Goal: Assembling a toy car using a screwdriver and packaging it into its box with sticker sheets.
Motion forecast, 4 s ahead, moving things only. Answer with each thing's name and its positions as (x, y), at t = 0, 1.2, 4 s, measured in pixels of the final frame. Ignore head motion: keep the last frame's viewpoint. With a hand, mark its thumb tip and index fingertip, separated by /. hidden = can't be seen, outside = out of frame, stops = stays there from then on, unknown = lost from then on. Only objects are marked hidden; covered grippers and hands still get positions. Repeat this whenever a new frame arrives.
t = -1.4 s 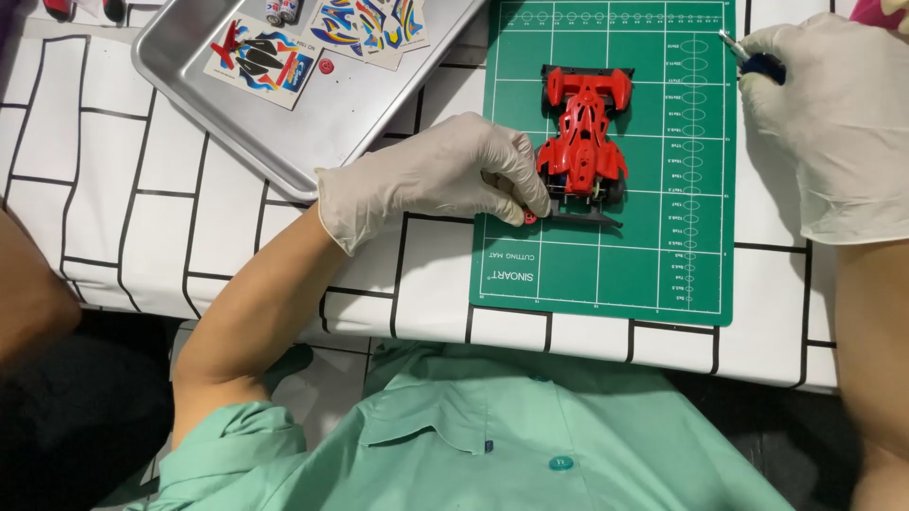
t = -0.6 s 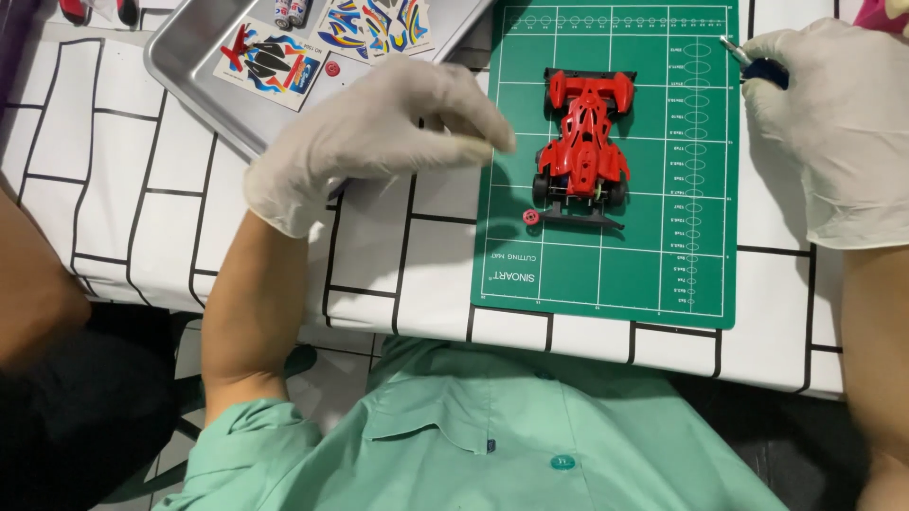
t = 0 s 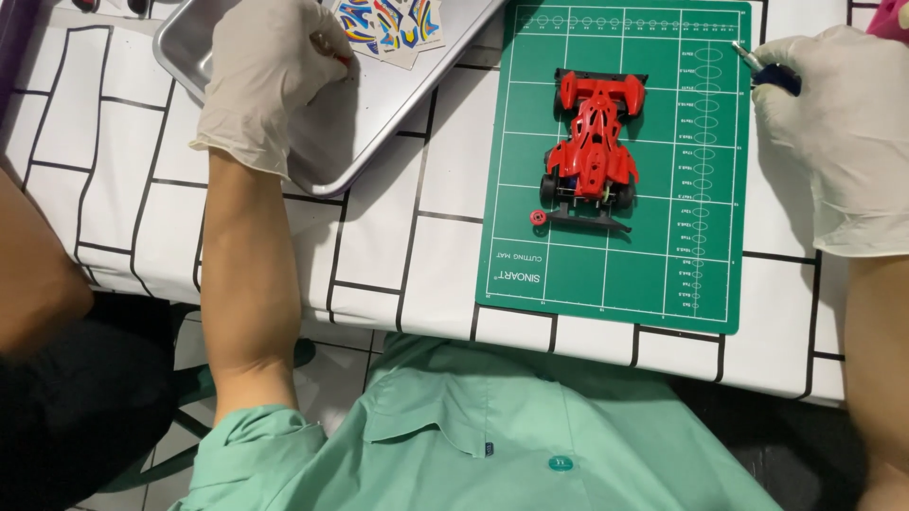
small red guide roller: (345, 60) (561, 57) (564, 67)
left hand: (342, 73)/(349, 57) (550, 61)/(563, 50) unknown
right hand: (758, 85)/(756, 54) (773, 81)/(763, 55) (751, 32)/outside

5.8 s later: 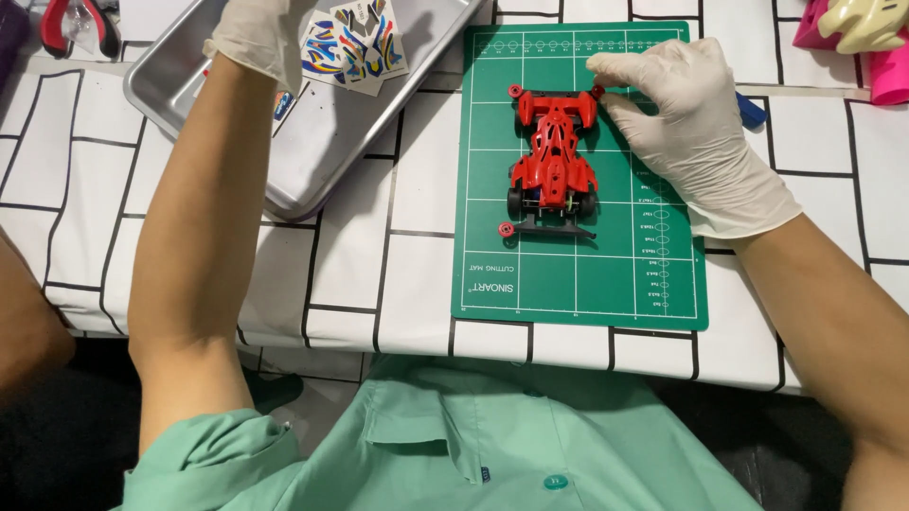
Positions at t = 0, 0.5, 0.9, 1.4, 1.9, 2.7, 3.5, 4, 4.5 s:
small red guide roller: hidden hidden hidden hidden hidden (558, 156) (582, 229) stops
right hand: (606, 86)/(595, 66) (594, 89)/(587, 88) (643, 73)/(610, 65) (668, 64)/(639, 55) (676, 59)/(645, 53) (549, 153)/(563, 105) (596, 233)/(601, 228) (593, 234)/(601, 230) (623, 144)/(637, 123)

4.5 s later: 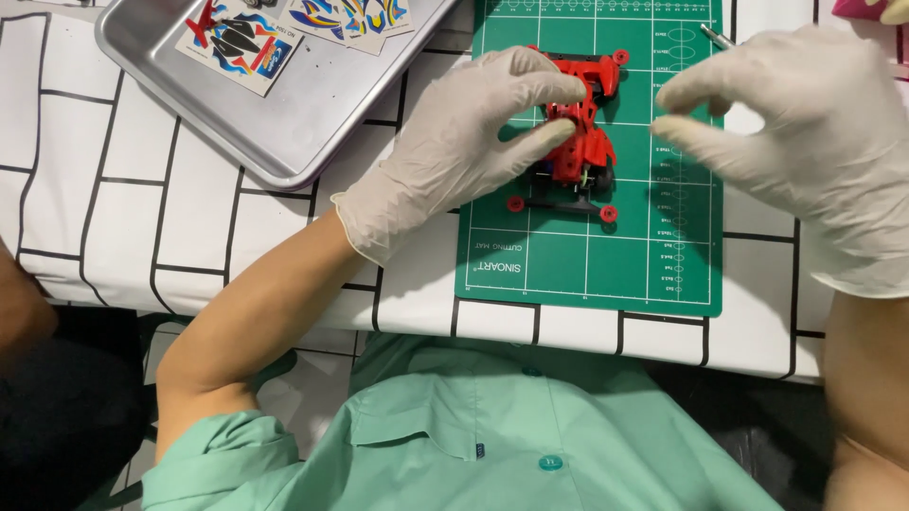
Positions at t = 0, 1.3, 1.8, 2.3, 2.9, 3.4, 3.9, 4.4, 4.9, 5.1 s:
blue-handled screwdriver: (724, 44) (749, 48) (733, 26) (609, 109) (607, 110) (617, 106) (653, 88) (646, 107) (594, 149) (582, 155)
small metal screw: hidden hidden hidden (532, 110) (533, 110) (539, 101) (551, 102) (552, 129) (529, 185) (520, 189)
right hand: (651, 119)/(669, 96) (740, 70)/(746, 39) (721, 43)/(724, 9) (615, 110)/(604, 77) (617, 114)/(601, 81) (620, 109)/(611, 75) (650, 102)/(653, 56) (625, 104)/(687, 10) (579, 159)/(608, 78) (571, 159)/(593, 90)

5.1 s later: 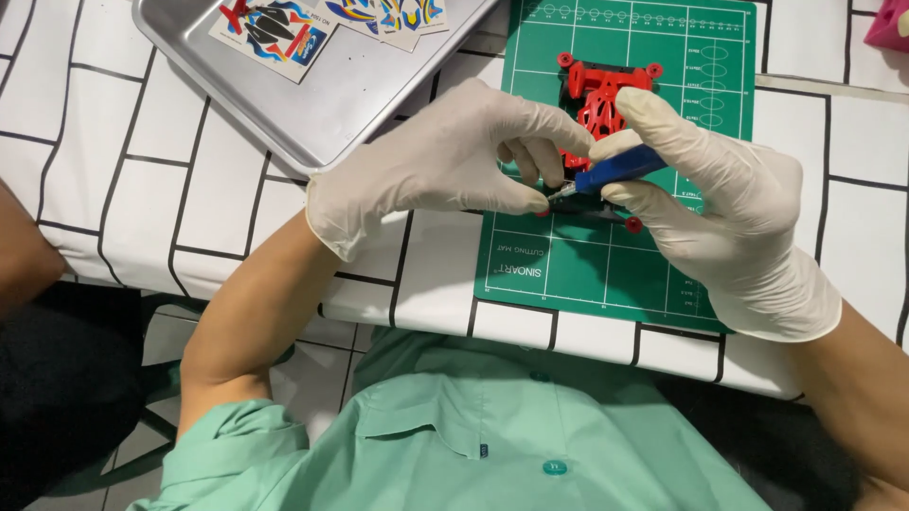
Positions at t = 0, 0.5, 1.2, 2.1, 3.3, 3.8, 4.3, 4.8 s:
blue-handled screwdriver: (618, 168) (593, 175) (582, 179) (575, 185) (556, 204) stops
left hand: (525, 193)/(590, 157) (533, 183)/(521, 202) (535, 186)/(537, 191) (536, 216)/(545, 214) stops
right hand: (604, 171)/(637, 104) (585, 173)/(600, 112) (571, 176)/(582, 120) (578, 178)/(574, 130) (566, 202)/(555, 169) (569, 190)/(558, 173) (567, 193)/(561, 176) (567, 199)/(562, 179)

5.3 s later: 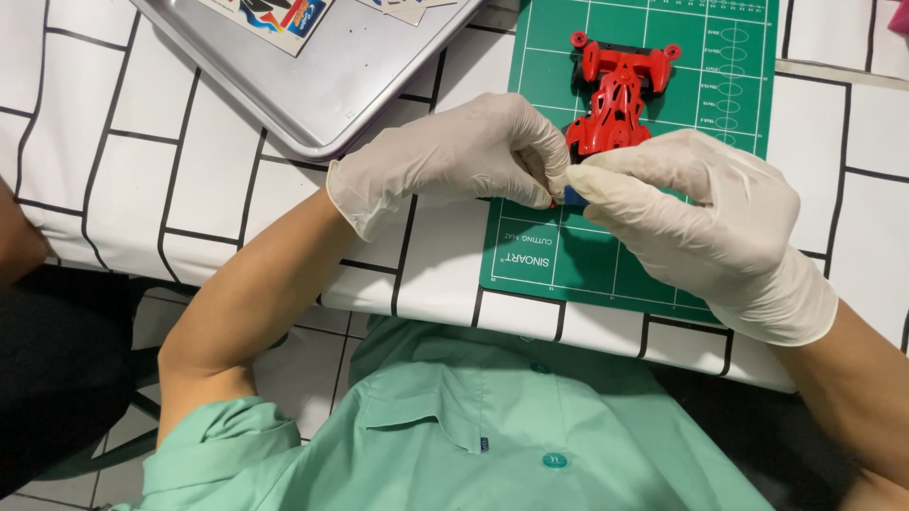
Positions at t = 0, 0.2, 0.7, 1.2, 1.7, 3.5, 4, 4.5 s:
blue-handled screwdriver: (575, 196) (576, 196) (577, 196) (587, 194) (702, 112) (819, 37) (813, 44) (820, 38)
right hand: (590, 177)/(579, 169) (591, 185)/(581, 172) (581, 195)/(585, 171) (581, 194)/(599, 158) (685, 111)/(747, 38) (820, 8)/outside (815, 22)/outside (831, 18)/outside

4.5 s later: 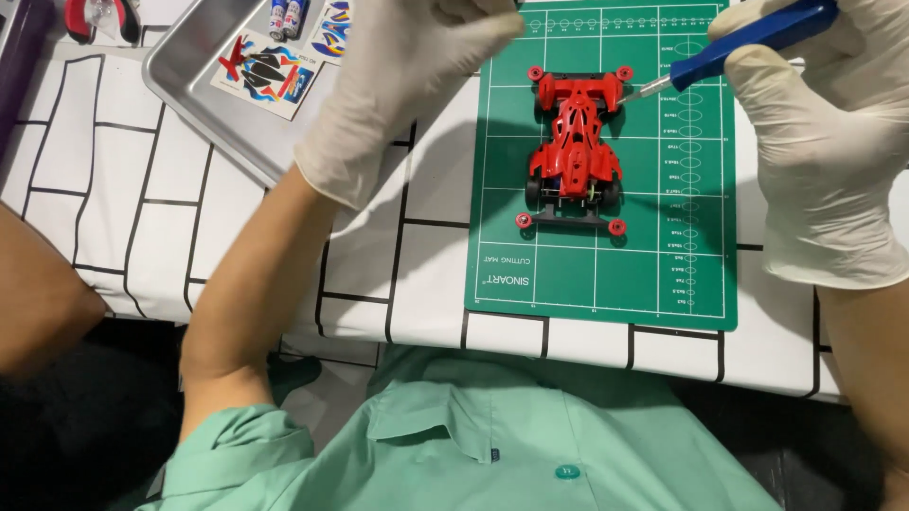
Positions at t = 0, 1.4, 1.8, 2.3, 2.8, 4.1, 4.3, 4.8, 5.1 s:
blue-handled screwdriver: (727, 54) (705, 109) (699, 108) (677, 124) (676, 123) (683, 116) (684, 116) (689, 77) (602, 1)
small metal screw: hidden (572, 135) (569, 134) (569, 132) (572, 133) (568, 125) (569, 125) (576, 98) (540, 64)
left hand: (532, 46)/(525, 45) (572, 122)/(578, 77) (571, 123)/(577, 79) (571, 129)/(575, 76) (571, 130)/(578, 81) (574, 122)/(574, 72) (575, 125)/(576, 74) (517, 89)/outside (498, 46)/(505, 14)
right hand: (734, 35)/outside (718, 115)/(753, 50) (695, 111)/(714, 74) (671, 125)/(679, 92) (664, 131)/(693, 79) (674, 109)/(713, 68) (668, 112)/(708, 67) (691, 79)/(748, 1) outside

